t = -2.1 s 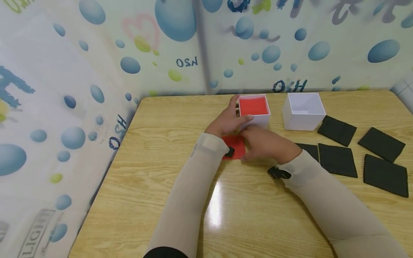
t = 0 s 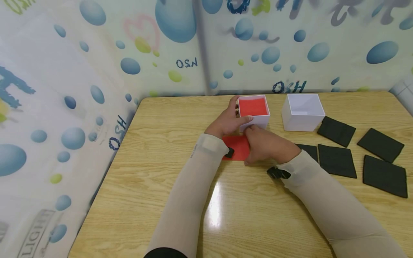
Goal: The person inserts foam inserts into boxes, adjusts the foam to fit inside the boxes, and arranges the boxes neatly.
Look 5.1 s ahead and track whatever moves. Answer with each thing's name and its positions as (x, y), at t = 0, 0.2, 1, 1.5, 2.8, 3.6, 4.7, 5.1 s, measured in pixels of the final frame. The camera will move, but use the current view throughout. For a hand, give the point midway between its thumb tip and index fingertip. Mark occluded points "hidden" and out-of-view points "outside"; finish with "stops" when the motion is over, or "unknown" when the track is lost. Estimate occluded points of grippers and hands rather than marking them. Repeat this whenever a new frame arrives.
red foam insert: (237, 148) (238, 148) (237, 148) (237, 147) (237, 148) (238, 147) (255, 134) (253, 108)
right hand: (241, 149) (242, 149) (240, 150) (243, 148) (238, 150) (241, 146) (259, 129) (259, 105)

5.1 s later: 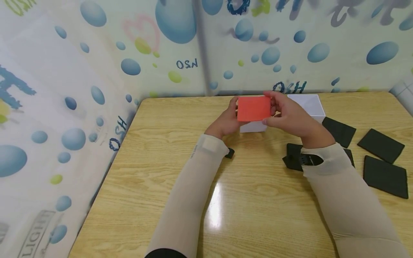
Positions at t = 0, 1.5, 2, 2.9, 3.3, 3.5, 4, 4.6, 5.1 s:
right hand: (259, 106) (260, 103) (256, 107) (249, 119) (249, 120) (249, 120) (249, 122) (250, 124) (248, 119)

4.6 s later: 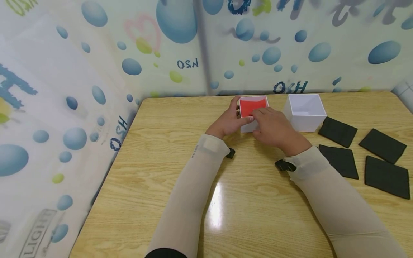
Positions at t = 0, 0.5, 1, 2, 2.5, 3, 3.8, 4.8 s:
left hand: (244, 106) (244, 106) (242, 100) (305, 101) (298, 102) stops
right hand: (251, 124) (248, 119) (256, 113) (316, 131) (324, 131) (319, 133) (310, 153) (309, 160)

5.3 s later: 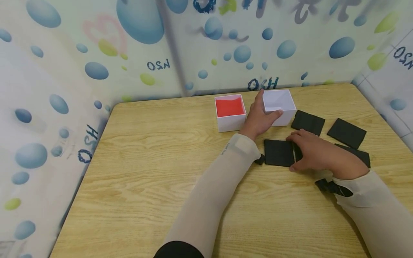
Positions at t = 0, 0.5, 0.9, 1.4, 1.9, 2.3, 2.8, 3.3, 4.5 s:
black foam insert: (279, 153) (280, 152) (280, 152) (280, 152) (279, 151) (277, 151) (279, 149) (282, 145) (296, 128)

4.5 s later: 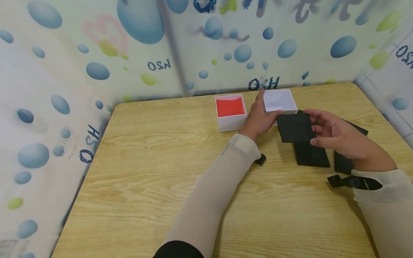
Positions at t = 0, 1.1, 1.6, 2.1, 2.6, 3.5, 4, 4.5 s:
black foam insert: (296, 128) (293, 106) (287, 97) (282, 97) (280, 98) (278, 101) stops
right hand: (304, 125) (301, 104) (295, 94) (287, 91) (285, 93) (280, 100) (276, 113) (275, 113)

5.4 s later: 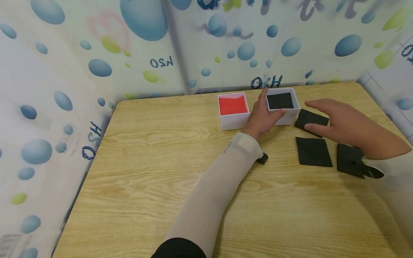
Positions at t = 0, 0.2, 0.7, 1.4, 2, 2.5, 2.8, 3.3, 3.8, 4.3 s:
right hand: (303, 116) (312, 121) (321, 140) (321, 148) (319, 151) stops

